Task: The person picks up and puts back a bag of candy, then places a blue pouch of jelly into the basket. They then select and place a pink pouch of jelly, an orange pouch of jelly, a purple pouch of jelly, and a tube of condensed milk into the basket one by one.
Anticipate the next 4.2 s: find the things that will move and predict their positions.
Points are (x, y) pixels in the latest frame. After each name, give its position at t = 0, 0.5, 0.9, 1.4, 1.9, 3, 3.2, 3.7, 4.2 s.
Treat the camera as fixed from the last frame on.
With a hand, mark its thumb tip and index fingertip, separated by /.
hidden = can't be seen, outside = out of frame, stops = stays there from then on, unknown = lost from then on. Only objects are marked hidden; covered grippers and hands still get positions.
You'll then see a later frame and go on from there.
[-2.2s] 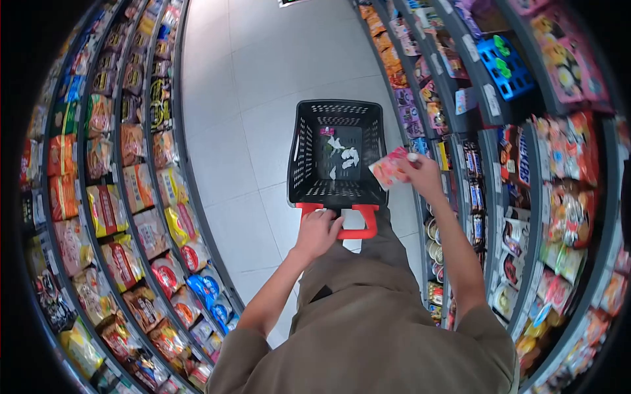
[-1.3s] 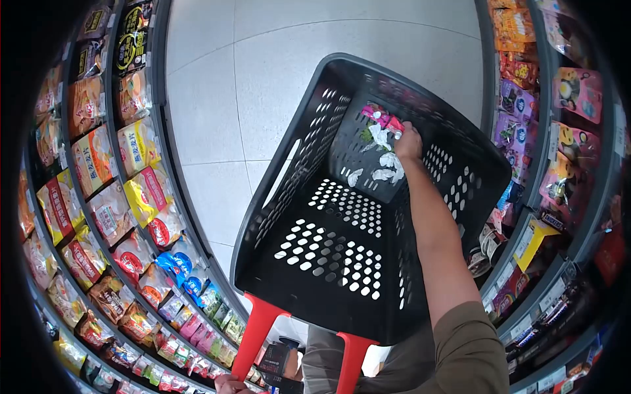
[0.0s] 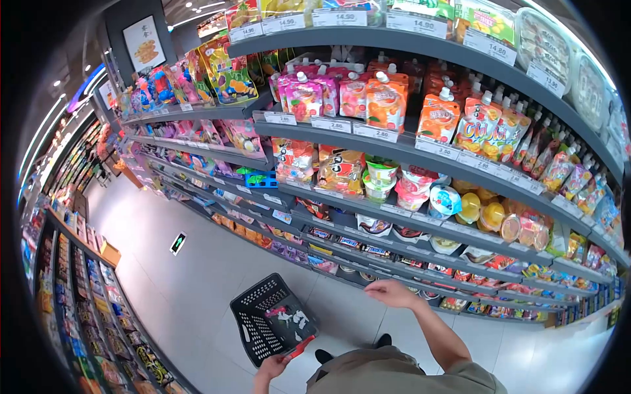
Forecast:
black shopping basket with red handle: (273, 319) (281, 333) (283, 338) (279, 331) stops
orange jelly pouch: (438, 119) (438, 119) (438, 119) (438, 119) (435, 120) (465, 238) (473, 243) (493, 265) (472, 285)
left hand: (291, 358)/(286, 359) (309, 367)/(302, 368) (310, 359)/(305, 359) (348, 303)/(343, 305) (379, 286)/(376, 285) (460, 247)/(460, 223) (478, 260)/(467, 231) (505, 289)/(492, 255) (480, 286)/(497, 298)
right hand: (370, 296)/(367, 293) (423, 273)/(416, 270) (425, 262)/(418, 258) (466, 121)/(468, 101) (443, 110)/(446, 95) (507, 213)/(498, 196) (504, 236)/(491, 223) (520, 254)/(508, 242) (501, 271)/(488, 263)

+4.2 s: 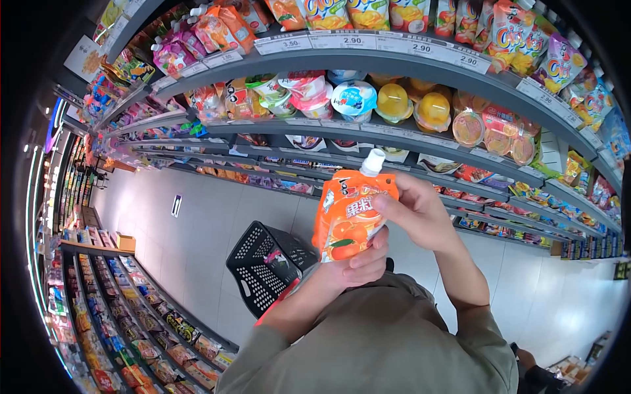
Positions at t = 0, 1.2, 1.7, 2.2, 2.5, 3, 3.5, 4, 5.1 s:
black shopping basket with red handle: (269, 269) (269, 269) (272, 271) (276, 274) (268, 272) (262, 269) (257, 270) (263, 279) (299, 300)
orange jelly pouch: (353, 214) (310, 278) (244, 248) (274, 244) (283, 242) (287, 248) stops
left hand: (354, 218)/(383, 241) (286, 272)/(308, 280) (235, 304)/(240, 308) (244, 306)/(246, 309) (241, 305)/(244, 306) (246, 304)/(250, 308) (265, 315)/(266, 314) (285, 317)/(277, 319) (336, 334)/(328, 338)
right hand: (378, 200)/(366, 183) (305, 278)/(295, 264) (233, 249)/(234, 242) (269, 244)/(271, 243) (278, 241)/(280, 241) (263, 260)/(265, 260) (336, 255)/(341, 255) (376, 282)/(378, 280) (426, 259)/(422, 254)

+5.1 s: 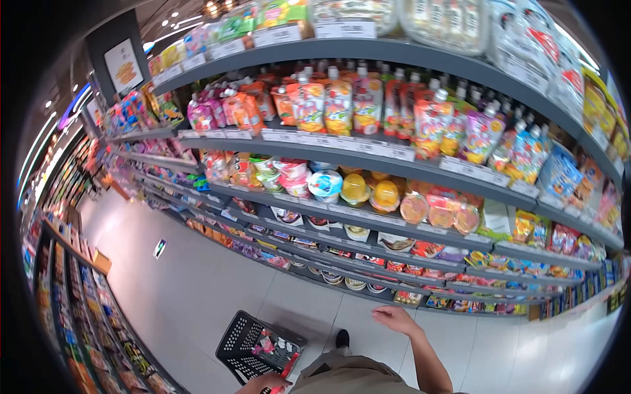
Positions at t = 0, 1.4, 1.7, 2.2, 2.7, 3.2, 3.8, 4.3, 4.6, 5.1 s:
red and white Cici jelly pouch: (431, 126) (431, 126) (431, 126) (430, 128) (432, 124) (440, 258) (408, 254) (431, 263) (450, 270) (461, 291)
left hand: (291, 385)/(284, 388) (302, 333)/(304, 329) (308, 336)/(310, 334) (303, 341)/(308, 338) (357, 278)/(365, 283) (411, 285)/(427, 265) (393, 295)/(396, 266) (424, 301)/(424, 278) (447, 309)/(444, 285) (437, 308)/(449, 304)
right hand: (375, 316)/(373, 313) (418, 228)/(413, 214) (454, 122)/(459, 104) (435, 115)/(444, 111) (448, 118)/(447, 113) (476, 224)/(451, 230) (437, 255)/(415, 229) (459, 255)/(437, 242) (475, 260)/(453, 249) (477, 268)/(440, 239)

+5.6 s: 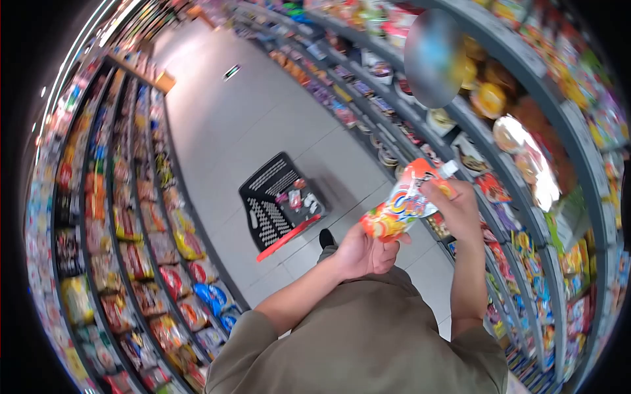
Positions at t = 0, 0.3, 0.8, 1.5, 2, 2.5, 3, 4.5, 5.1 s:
black shopping basket with red handle: (282, 204) (282, 204) (280, 203) (275, 196) (270, 191) (267, 193) (270, 201) (352, 221) (352, 221)
red and white Cici jelly pouch: (404, 202) (346, 184) (267, 165) (294, 187) (294, 183) hidden hidden hidden hidden
left hand: (375, 213)/(390, 242) (288, 229)/(297, 235) (267, 238)/(269, 245) (265, 235)/(262, 237) (266, 234)/(262, 241) (271, 237)/(269, 246) (293, 239)/(291, 241) (332, 246)/(330, 242) (361, 233)/(360, 229)
right hand: (423, 187)/(425, 196) (361, 175)/(376, 185) (275, 161)/(278, 158) (298, 186)/(296, 186) (299, 188)/(301, 187) (294, 181)/(297, 182) (385, 267)/(385, 270) (464, 256)/(463, 249) (514, 238)/(509, 224)

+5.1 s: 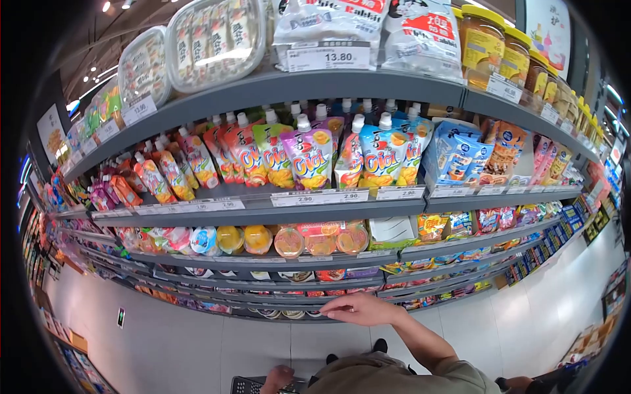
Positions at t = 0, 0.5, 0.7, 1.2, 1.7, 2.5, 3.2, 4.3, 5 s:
purple Cici jelly pouch: (309, 156) (309, 156) (309, 156) (306, 158) (301, 171) (322, 292) (316, 295) (381, 336) (320, 391)
left hand: (292, 382)/(290, 380) (315, 353)/(315, 354) (316, 354)/(316, 355) (316, 357)/(314, 358) (316, 353)/(314, 353) (320, 324)/(317, 295) (315, 314)/(319, 297) (370, 344)/(401, 346) outside/(322, 393)
right hand: (333, 316)/(324, 311) (361, 285)/(349, 274) (355, 219)/(345, 201) (312, 142)/(322, 119) (309, 166)/(313, 158) (320, 263)/(323, 265) (319, 267)/(323, 275) (378, 313)/(375, 323) (319, 372)/(327, 372)

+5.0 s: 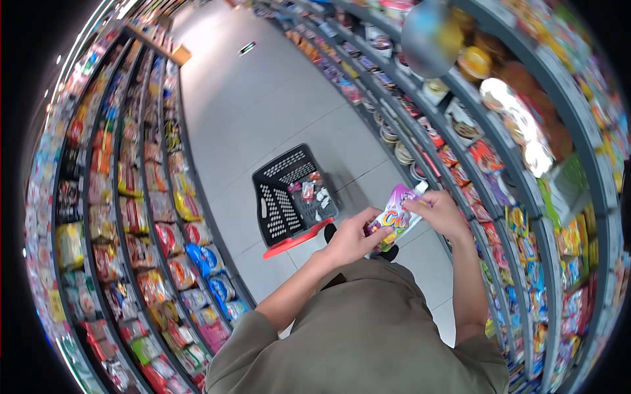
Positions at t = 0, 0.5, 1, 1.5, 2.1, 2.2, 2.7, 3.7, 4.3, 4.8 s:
black shopping basket with red handle: (294, 199) (259, 180) (275, 181) (290, 194) (253, 175) (255, 178) (283, 212) (334, 234) (355, 230) (360, 264)
purple Cici jelly pouch: (394, 215) (275, 160) (283, 185) (282, 189) (255, 175) hidden hidden hidden hidden hidden
left hand: (386, 230)/(380, 221) (271, 236)/(271, 238) (274, 240)/(273, 242) (278, 252)/(275, 252) (275, 235)/(272, 244) (281, 239)/(278, 246) (305, 250)/(295, 248) (341, 259)/(338, 252) (357, 254)/(347, 246) (375, 280)/(362, 276)
right hand: (409, 201)/(410, 209) (305, 166)/(311, 165) (291, 194)/(290, 193) (295, 195)/(293, 190) (326, 161)/(327, 161) (359, 173)/(361, 174) (382, 297)/(379, 303) (418, 311)/(415, 310) (431, 311)/(431, 309) (464, 312)/(462, 308)

